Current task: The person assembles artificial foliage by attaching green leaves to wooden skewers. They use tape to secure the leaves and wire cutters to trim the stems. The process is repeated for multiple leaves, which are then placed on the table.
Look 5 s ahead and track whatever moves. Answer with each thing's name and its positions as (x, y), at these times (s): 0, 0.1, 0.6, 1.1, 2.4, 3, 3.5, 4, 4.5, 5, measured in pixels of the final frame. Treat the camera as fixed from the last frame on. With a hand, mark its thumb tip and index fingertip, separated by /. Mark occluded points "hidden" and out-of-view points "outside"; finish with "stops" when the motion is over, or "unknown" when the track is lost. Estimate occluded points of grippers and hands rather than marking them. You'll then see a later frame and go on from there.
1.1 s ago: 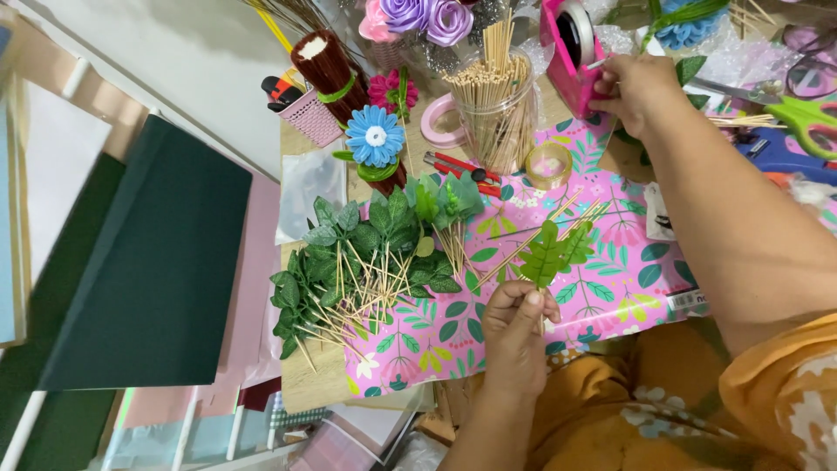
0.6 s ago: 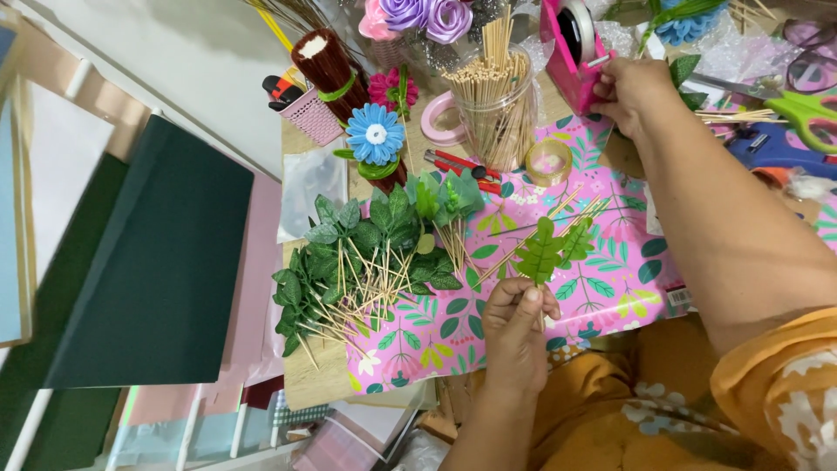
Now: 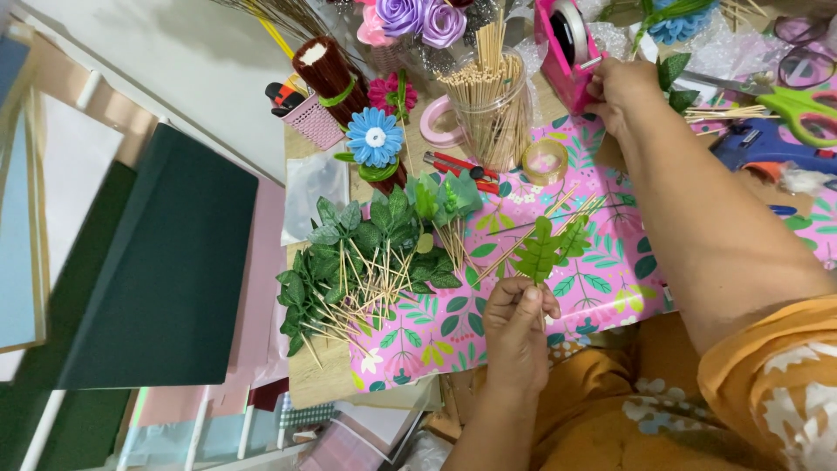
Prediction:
green lobed leaf on a wooden skewer: (538, 256) (537, 257) (521, 251) (569, 231) (627, 247) (626, 255) (627, 254) (655, 272) (651, 253) (649, 254)
small strip of clear tape: (591, 63) (591, 63) (581, 42) (621, 262) (614, 279) hidden hidden hidden hidden hidden
left hand: (536, 291)/(534, 292) (536, 292)/(534, 293) (521, 286)/(519, 287) (560, 268)/(560, 267) (604, 282)/(604, 281) (598, 287)/(599, 290) (600, 285)/(599, 293) (616, 300)/(612, 302) (613, 286)/(606, 283) (602, 288)/(598, 280)
right hand: (603, 73)/(601, 65) (605, 72)/(602, 64) (582, 56)/(578, 74) (639, 256)/(627, 258) (619, 281)/(618, 278) (620, 290)/(630, 283) (630, 284)/(613, 254) (649, 303)/(630, 296) (635, 282)/(633, 281) (625, 278)/(618, 273)

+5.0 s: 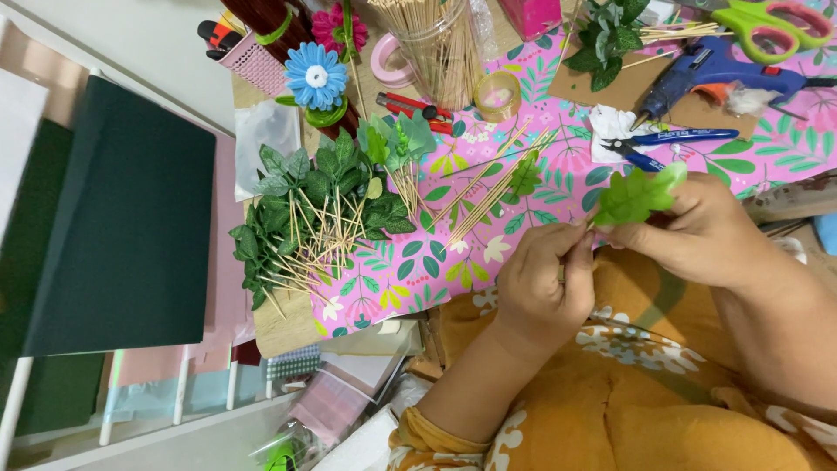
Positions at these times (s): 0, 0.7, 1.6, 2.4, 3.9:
green lobed leaf on a wooden skewer: (632, 200) (627, 223) (622, 223) (607, 199) (648, 212)
left hand: (581, 240)/(577, 231) (591, 245)/(592, 250) (607, 263)/(612, 273) (583, 238)/(584, 241) (603, 252)/(602, 256)
right hand: (606, 228)/(599, 223) (619, 237)/(597, 213) (626, 255)/(619, 256) (615, 229)/(610, 226) (633, 252)/(622, 239)

